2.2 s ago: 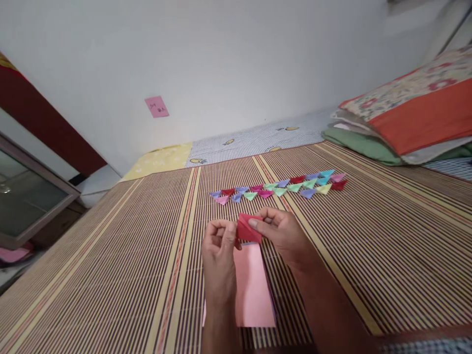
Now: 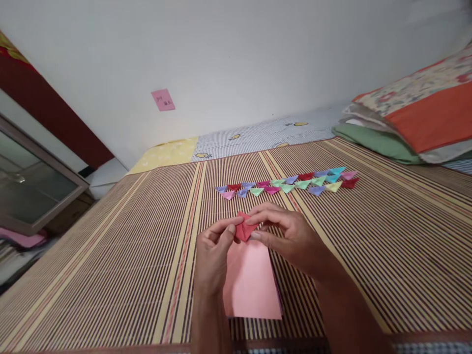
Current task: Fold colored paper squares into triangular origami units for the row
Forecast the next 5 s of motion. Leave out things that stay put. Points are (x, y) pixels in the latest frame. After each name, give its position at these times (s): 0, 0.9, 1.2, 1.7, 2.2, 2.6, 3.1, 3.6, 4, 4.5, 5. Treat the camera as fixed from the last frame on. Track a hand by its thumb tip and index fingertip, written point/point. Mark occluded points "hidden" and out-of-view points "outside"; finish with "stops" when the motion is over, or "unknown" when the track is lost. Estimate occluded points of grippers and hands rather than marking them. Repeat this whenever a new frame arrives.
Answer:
red folded origami paper: (245, 228) (242, 229) (240, 231) (238, 233) (234, 230) (241, 229) (245, 231) (243, 227) (243, 226) (246, 227) (248, 231)
left hand: (237, 224)/(241, 218) (240, 227)/(237, 216) (234, 224)/(239, 218) (234, 223)/(237, 217) (230, 219)/(234, 215) (239, 222)/(241, 218) (243, 219)/(240, 222) (239, 219)/(237, 215) (236, 220)/(239, 209) (240, 219)/(246, 204) (241, 220)/(249, 210)
right hand: (253, 232)/(245, 227) (245, 236)/(242, 230) (246, 226)/(242, 231) (241, 239)/(233, 235) (241, 227)/(234, 235) (245, 222)/(243, 232) (248, 220)/(251, 231) (248, 219)/(248, 229) (249, 218)/(248, 230) (252, 217)/(250, 227) (250, 217)/(252, 228)

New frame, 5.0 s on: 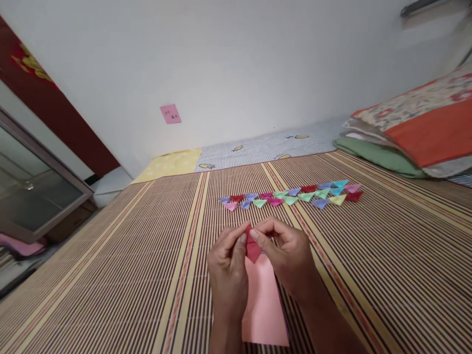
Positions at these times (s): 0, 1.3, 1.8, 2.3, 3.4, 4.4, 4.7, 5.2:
red folded origami paper: (252, 245) (245, 245) (243, 242) (252, 247) hidden hidden hidden hidden
left hand: (246, 234)/(254, 223) (237, 232)/(242, 234) (234, 231)/(236, 230) (244, 238)/(246, 238) unknown
right hand: (254, 231)/(257, 242) (251, 238)/(254, 246) (254, 234)/(250, 235) (264, 239)/(259, 249) unknown

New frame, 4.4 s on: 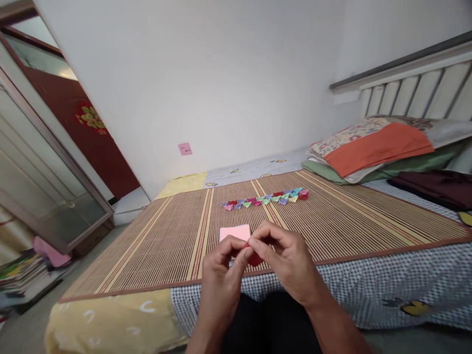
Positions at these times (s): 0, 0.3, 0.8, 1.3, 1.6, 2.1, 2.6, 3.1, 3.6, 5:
red folded origami paper: (254, 255) (246, 249) (261, 266) (256, 247) (253, 242) (247, 251) (247, 268) (248, 272) (247, 263) (249, 261)
left hand: (252, 247)/(256, 257) (242, 241)/(245, 250) (258, 256)/(254, 269) (256, 250)/(253, 263) (251, 246)/(251, 255) (233, 243)/(240, 231) (247, 258)/(250, 254) (248, 255)/(249, 259) (251, 257)/(251, 260) (249, 261)/(258, 258)
right hand: (251, 238)/(253, 251) (252, 240)/(254, 253) (256, 245)/(263, 260) (258, 242)/(258, 249) (256, 244)/(255, 252) (262, 248)/(249, 247) (260, 271)/(244, 264) (258, 278)/(243, 270) (253, 270)/(245, 274) (253, 259)/(254, 269)

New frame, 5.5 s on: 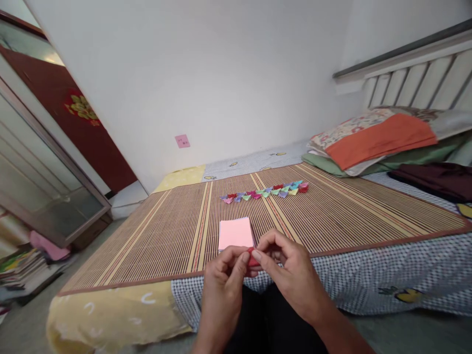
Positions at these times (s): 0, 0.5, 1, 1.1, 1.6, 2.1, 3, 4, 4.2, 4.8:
red folded origami paper: (252, 258) (250, 257) (247, 252) (247, 251) (250, 255) (251, 256) (247, 255) (251, 247) (250, 248) (252, 251)
left hand: (253, 251)/(258, 257) (251, 251)/(252, 257) (241, 248)/(245, 253) (241, 249)/(244, 253) (242, 261)/(251, 255) (243, 262)/(254, 252) (243, 251)/(247, 253) (252, 251)/(253, 256) (248, 250)/(251, 260) (246, 256)/(251, 249)
right hand: (256, 250)/(259, 256) (255, 253)/(259, 265) (249, 258)/(251, 261) (250, 255)/(249, 259) (256, 246)/(250, 253) (256, 246)/(250, 249) (252, 250)/(247, 260) (259, 244)/(261, 257) (256, 246)/(260, 263) (257, 250)/(257, 263)

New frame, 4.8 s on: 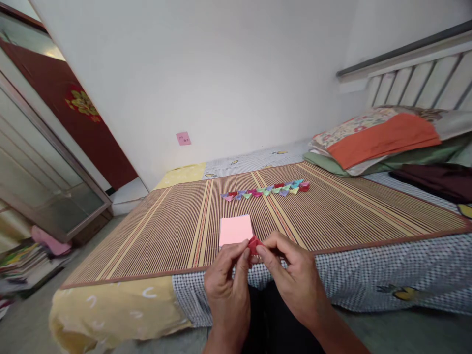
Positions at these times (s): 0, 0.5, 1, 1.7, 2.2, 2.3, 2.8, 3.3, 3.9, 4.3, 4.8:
red folded origami paper: (254, 247) (256, 255) (256, 257) (252, 262) (253, 261) (253, 262) (253, 259) (253, 261) (261, 269) (261, 259) (251, 249)
left hand: (248, 251)/(253, 244) (250, 249)/(254, 250) (261, 253)/(266, 265) (265, 258)/(264, 272) (253, 256)/(254, 262) (252, 259)/(253, 265) (253, 259)/(258, 262) (255, 256)/(256, 264) (257, 261)/(254, 275) (254, 251)/(257, 266) (249, 248)/(247, 254)
right hand: (259, 246)/(258, 258) (257, 246)/(258, 258) (261, 244)/(266, 261) (256, 251)/(260, 260) (260, 262)/(272, 279) (260, 259)/(264, 274) (265, 255)/(254, 260) (260, 254)/(256, 260) (267, 245)/(276, 270) (258, 249)/(265, 266) (251, 262)/(259, 280)

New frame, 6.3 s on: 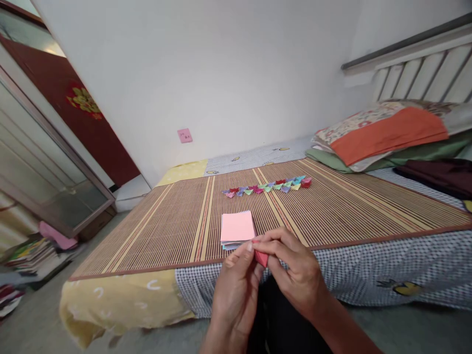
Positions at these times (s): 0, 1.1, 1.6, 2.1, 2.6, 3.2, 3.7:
red folded origami paper: (260, 256) (257, 255) (255, 252) (256, 230) (248, 191) (241, 191) (243, 194)
left hand: (260, 243)/(264, 240) (257, 243)/(261, 251) (247, 238)/(254, 249) (256, 224)/(256, 229) (246, 186)/(245, 191) (239, 188)/(239, 192) (241, 190)/(242, 195)
right hand: (269, 247)/(252, 249) (264, 246)/(258, 247) (257, 253)/(261, 264) (262, 232)/(259, 243) (250, 197)/(253, 202) (245, 190)/(248, 198) (246, 190)/(243, 190)

